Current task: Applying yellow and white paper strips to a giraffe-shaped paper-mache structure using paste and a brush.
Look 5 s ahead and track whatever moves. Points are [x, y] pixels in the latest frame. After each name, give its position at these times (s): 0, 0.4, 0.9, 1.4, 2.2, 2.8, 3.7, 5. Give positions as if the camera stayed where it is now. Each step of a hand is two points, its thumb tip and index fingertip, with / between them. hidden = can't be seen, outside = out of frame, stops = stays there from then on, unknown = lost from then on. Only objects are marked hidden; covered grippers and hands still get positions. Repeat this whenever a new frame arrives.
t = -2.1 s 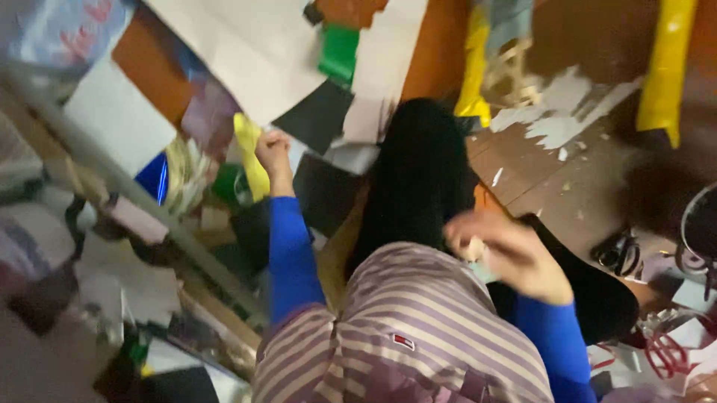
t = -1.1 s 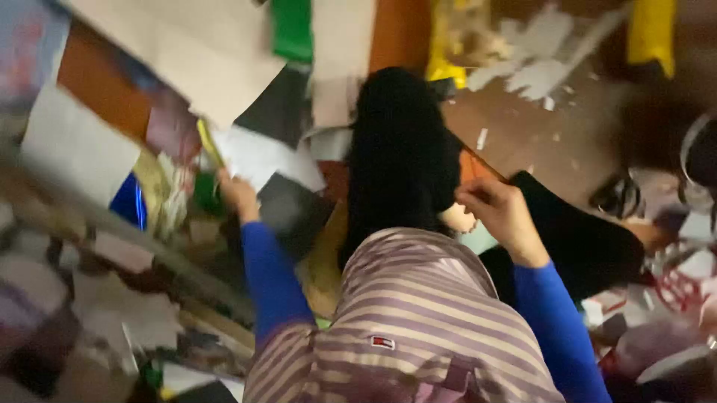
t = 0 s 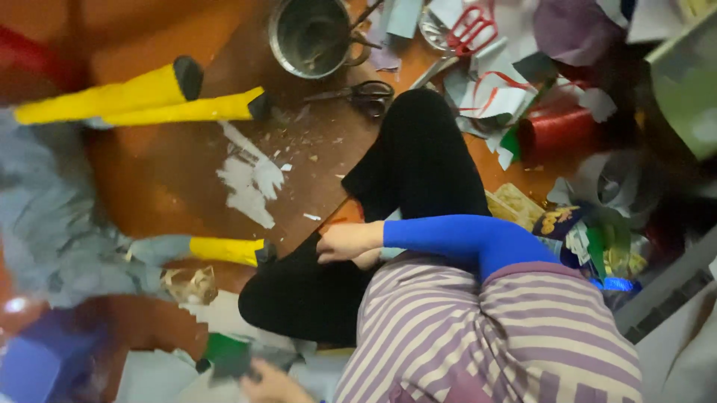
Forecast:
black paper sheet: [231, 358] [296, 253] [252, 257] [237, 254] [199, 290] [190, 292] [207, 267] [195, 263]
paper-mache giraffe: [45, 213] [45, 213] [45, 213] [45, 213] [45, 213] [107, 274] [90, 268] [54, 273]
left hand: [254, 362]/[253, 370] [323, 281]/[315, 278] [246, 283]/[256, 264] [235, 273]/[247, 259] [256, 252]/[232, 245] [203, 267]/[207, 261] [190, 260]/[189, 247] [173, 263]/[184, 241]
right hand: [318, 263]/[328, 255] [312, 230]/[312, 222] [268, 239]/[265, 229] [254, 217]/[208, 209] [188, 286]/[180, 287] [183, 275]/[179, 271] [171, 277]/[173, 262] [180, 272]/[167, 228]

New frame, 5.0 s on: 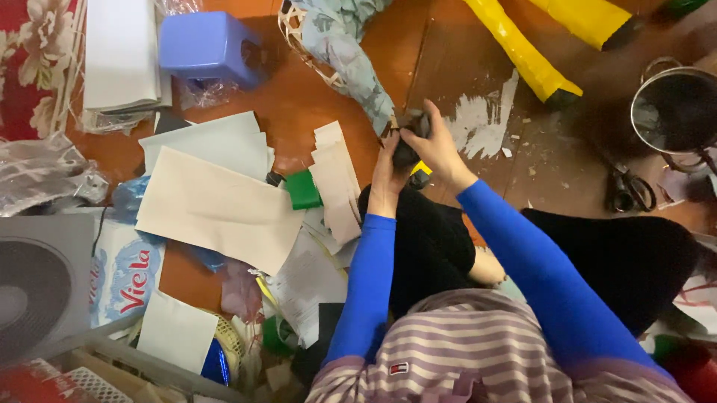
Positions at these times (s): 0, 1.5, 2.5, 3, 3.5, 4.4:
black paper sheet: [411, 140] [406, 143] [380, 161] stops
paper-mache giraffe: [336, 34] [342, 53] [356, 93] [335, 5] stops
yellow paper strip with white back: hidden hidden hidden hidden [317, 155] [233, 162]
white paper strip: hidden hidden hidden hidden [316, 155] [226, 166]
left hand: [395, 121]/[404, 116] [400, 129]/[403, 120] [352, 131]/[355, 131] [320, 200]/[319, 195] [305, 138]/[304, 140] [231, 166]/[224, 162]
right hand: [397, 132]/[422, 100] [456, 91]/[435, 86] [394, 136]/[395, 109] [427, 178]/[421, 177] [382, 253]/[373, 244] [369, 248]/[361, 240]

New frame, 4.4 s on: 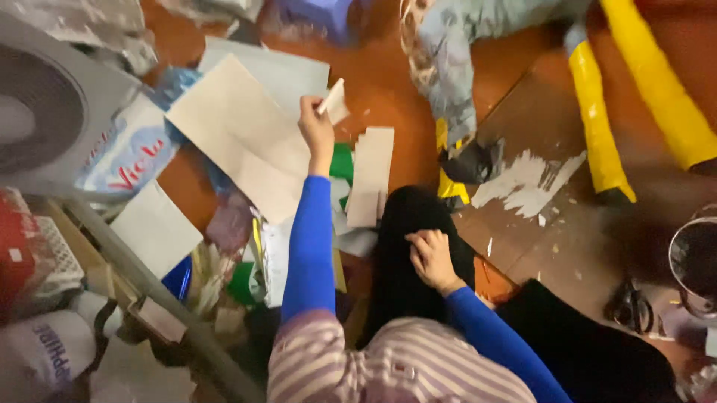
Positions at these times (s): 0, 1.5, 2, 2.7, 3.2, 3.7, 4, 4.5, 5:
black paper sheet: [473, 162] [473, 162] [473, 162] [473, 162] [473, 162] [473, 162] [476, 175] [479, 183] [481, 182]
paper-mache giraffe: [487, 20] [487, 20] [487, 20] [487, 20] [487, 20] [487, 20] [453, 61] [456, 49] [459, 42]
yellow paper strip with white back: [334, 103] [470, 315] [533, 391] [505, 347] [546, 308] [522, 318] stops
white paper strip: [334, 103] [449, 286] [522, 370] [477, 350] [490, 346] [498, 331] stops
left hand: [323, 106]/[320, 99] [449, 292]/[459, 279] [470, 335]/[490, 332] [488, 321]/[483, 316] [473, 298]/[483, 285] [456, 226]/[462, 212] [476, 183]/[473, 174] [481, 162]/[481, 160] [480, 159]/[481, 163]
right hand: [410, 245]/[406, 234] [532, 304]/[532, 294] unknown

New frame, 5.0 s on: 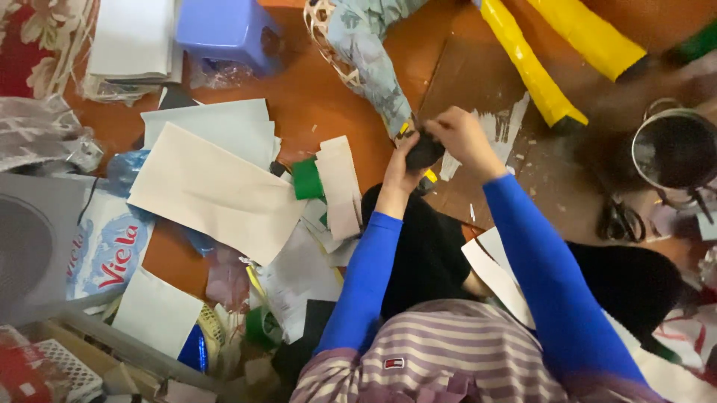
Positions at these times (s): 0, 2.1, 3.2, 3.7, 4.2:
black paper sheet: [423, 150] [389, 159] [392, 154] [398, 146] [402, 139]
paper-mache giraffe: [361, 28] outside outside outside outside
yellow paper strip with white back: [501, 257] [602, 187] [445, 155] [461, 159] [456, 155]
left hand: [419, 129]/[423, 132] [385, 139]/[383, 140] [395, 119]/[403, 123] [398, 107]/[409, 116] [360, 120]/[362, 125]
right hand: [428, 127]/[437, 132] [610, 148]/[604, 155] [396, 141]/[379, 122] [405, 134]/[390, 113] [397, 131]/[377, 110]

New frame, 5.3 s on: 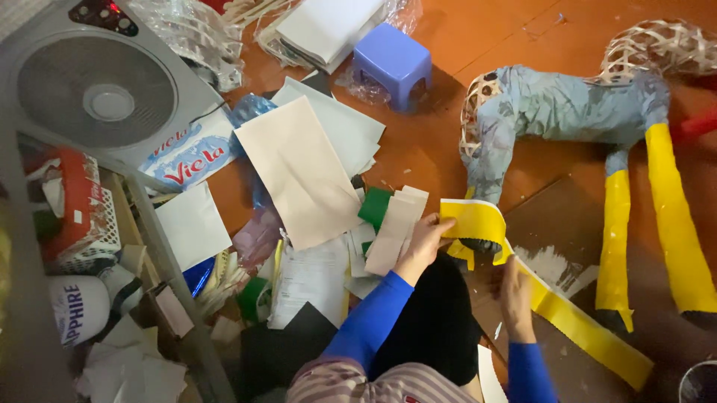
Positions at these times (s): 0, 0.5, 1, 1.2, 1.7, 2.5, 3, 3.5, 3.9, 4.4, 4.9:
paper-mache giraffe: [566, 109] [566, 109] [566, 109] [566, 109] [566, 109] [578, 108] [567, 109] [551, 121] [510, 150] [513, 141] [513, 127]
yellow paper strip with white back: [540, 297] [529, 272] [531, 240] [533, 241] [541, 255] [531, 252] [540, 292] [554, 296] [518, 274] [452, 208] [566, 184]
left hand: [460, 219]/[452, 222] [458, 218]/[448, 222] [454, 219]/[448, 219] [453, 218]/[449, 220] [458, 223]/[464, 209] [497, 221]/[484, 216] [501, 226]/[483, 213] [474, 210]/[485, 224] [472, 214]/[491, 224] [425, 189]/[400, 172] [554, 205]/[568, 167]
right hand: [506, 252]/[481, 271] [502, 253]/[505, 263] [523, 234]/[519, 242] [524, 235]/[521, 248] [520, 239]/[517, 251] [516, 235]/[514, 248] [523, 236]/[514, 238] [473, 219]/[512, 204] [474, 214]/[488, 206] [476, 212]/[488, 204] [502, 210]/[506, 216]

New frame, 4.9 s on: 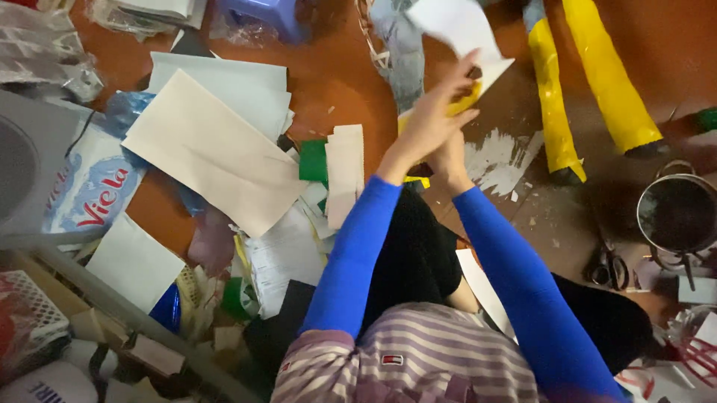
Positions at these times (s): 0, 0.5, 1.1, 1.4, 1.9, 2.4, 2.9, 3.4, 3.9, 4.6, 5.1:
paper-mache giraffe: [398, 34] [420, 8] outside outside outside outside outside outside outside outside outside
yellow paper strip with white back: [476, 78] [449, 108] [511, 101] [462, 132] [418, 143] [372, 108] [430, 106] [433, 109] [423, 115] [414, 140] [412, 142]
left hand: [471, 108]/[470, 61] [423, 123]/[431, 130] [431, 130]/[433, 133] [433, 177]/[422, 129] [398, 125]/[410, 141] [354, 85]/[312, 63] [426, 106]/[391, 89] [442, 115]/[421, 102] [438, 119]/[418, 110] [437, 121]/[407, 104] [392, 93]/[353, 65]
right hand: [426, 130]/[431, 135] [439, 114]/[438, 119] [571, 123]/[562, 117] [400, 133]/[426, 107] [395, 130]/[402, 131] [398, 132]/[423, 99] [433, 101]/[430, 115] [433, 101]/[437, 114] [451, 113]/[448, 132] [394, 108]/[395, 103] [399, 86]/[401, 85]

